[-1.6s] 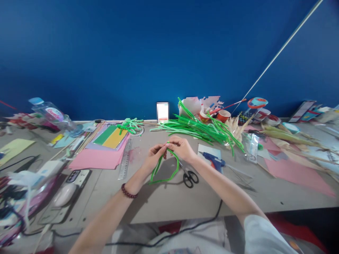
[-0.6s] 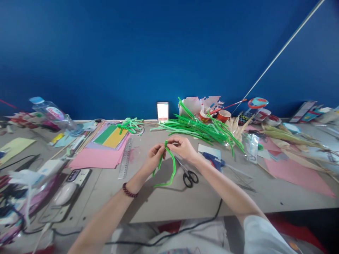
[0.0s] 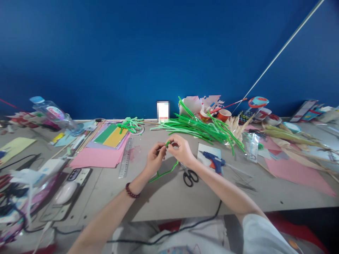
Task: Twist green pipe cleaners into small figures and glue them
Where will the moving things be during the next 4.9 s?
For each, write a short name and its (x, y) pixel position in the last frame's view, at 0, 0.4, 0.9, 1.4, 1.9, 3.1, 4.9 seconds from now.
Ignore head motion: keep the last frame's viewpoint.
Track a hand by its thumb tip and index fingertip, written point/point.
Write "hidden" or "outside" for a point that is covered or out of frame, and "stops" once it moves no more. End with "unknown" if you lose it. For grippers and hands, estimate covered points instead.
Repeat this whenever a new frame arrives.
green pipe cleaner figure: (164, 157) (163, 152) (162, 149) (160, 150) (164, 150) (161, 146) (160, 150)

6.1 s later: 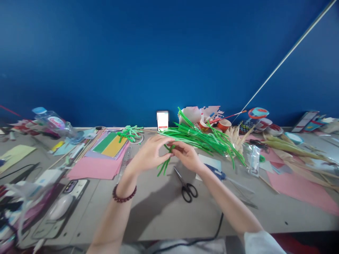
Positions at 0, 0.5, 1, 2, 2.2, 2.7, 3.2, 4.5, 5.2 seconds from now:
green pipe cleaner figure: (167, 157) (164, 153) (165, 155) (171, 154) (170, 155) (172, 150) (169, 145) (139, 173) (135, 168)
left hand: (172, 151)/(176, 142) (169, 147)/(168, 147) (169, 147)/(169, 148) (173, 150)/(175, 152) (174, 149)/(173, 154) (171, 150)/(176, 152) (169, 146)/(173, 146) (158, 150)/(160, 152) (136, 132)/(139, 134)
right hand: (172, 151)/(168, 146) (170, 146)/(168, 143) (172, 147)/(170, 145) (177, 148)/(173, 146) (177, 145)/(174, 144) (179, 147)/(177, 144) (178, 146)/(176, 144) (169, 161)/(164, 157) (125, 184)/(126, 186)

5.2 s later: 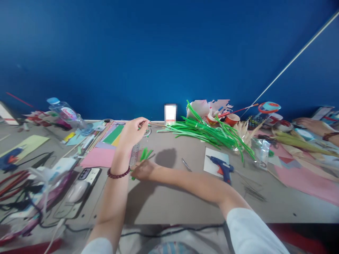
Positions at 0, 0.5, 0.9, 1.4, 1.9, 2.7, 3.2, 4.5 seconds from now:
green pipe cleaner figure: (144, 158) (164, 152) (168, 146) (177, 140) (175, 136) (176, 136) (181, 136) (183, 140)
left hand: (148, 122)/(150, 125) (169, 135)/(168, 136) (177, 140)/(175, 138) (180, 134)/(181, 133) (178, 136)/(179, 137) (179, 136)/(181, 136) (180, 135)/(182, 134) (181, 134)/(179, 132)
right hand: (136, 173)/(136, 175) (173, 143)/(173, 142) (178, 138)/(177, 137) (184, 135)/(181, 131) (185, 136)/(186, 129) (186, 136)/(182, 136) (185, 135)/(184, 134) (186, 133)/(181, 131)

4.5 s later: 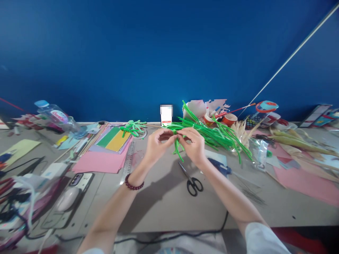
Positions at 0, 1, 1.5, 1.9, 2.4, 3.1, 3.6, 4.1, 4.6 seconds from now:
left hand: (175, 136)/(173, 135) (174, 139)/(177, 140) (171, 139)/(175, 138) (173, 136)/(172, 134) (176, 138)/(174, 136) (176, 138)/(177, 138) (174, 138)/(176, 138) stops
right hand: (179, 135)/(175, 134) (182, 139)/(175, 136) (182, 138)/(176, 134) (177, 137)/(178, 137) (179, 135)/(178, 136) (180, 136)/(178, 136) (179, 137)/(178, 138) (179, 138)/(178, 140) (177, 137)/(177, 137)

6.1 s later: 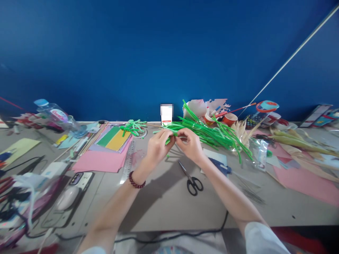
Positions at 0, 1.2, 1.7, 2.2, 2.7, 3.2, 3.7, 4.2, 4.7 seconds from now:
green pipe cleaner figure: (171, 140) (173, 144) (174, 143) (171, 146) (172, 141) (175, 145) (173, 139) (169, 134) (172, 133)
left hand: (172, 137)/(173, 138) (172, 136)/(172, 135) (175, 138)/(176, 138) (174, 135)/(173, 135) (177, 137)/(176, 137) (179, 139)/(178, 139) (176, 134)/(175, 135) (174, 138)/(176, 138) (171, 134)/(172, 134)
right hand: (176, 137)/(176, 137) (178, 137)/(175, 135) (181, 138)/(178, 135) (179, 137)/(175, 133) (181, 137)/(176, 133) (182, 136)/(179, 134) (179, 134)/(180, 130) (181, 137)/(180, 134) (180, 134)/(177, 130)

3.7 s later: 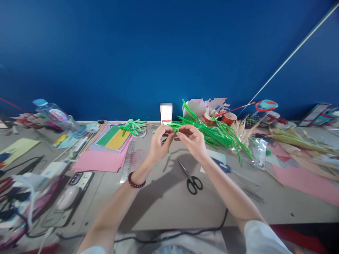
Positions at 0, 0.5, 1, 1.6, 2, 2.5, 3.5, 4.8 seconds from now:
green pipe cleaner figure: (172, 138) (169, 133) (172, 132) (172, 139) (170, 147) (169, 150) (171, 148) (169, 144)
left hand: (175, 134)/(174, 134) (174, 137)/(176, 137) (170, 134)/(172, 133) (172, 142)/(171, 138) (167, 152)/(167, 152) (166, 156)/(165, 155) (165, 157)/(168, 157) (168, 155)/(168, 157)
right hand: (179, 133)/(180, 130) (181, 136)/(179, 133) (179, 133)/(177, 129) (174, 139)/(173, 138) (170, 152)/(167, 152) (172, 156)/(169, 157) (170, 155)/(172, 156) (171, 154)/(170, 156)

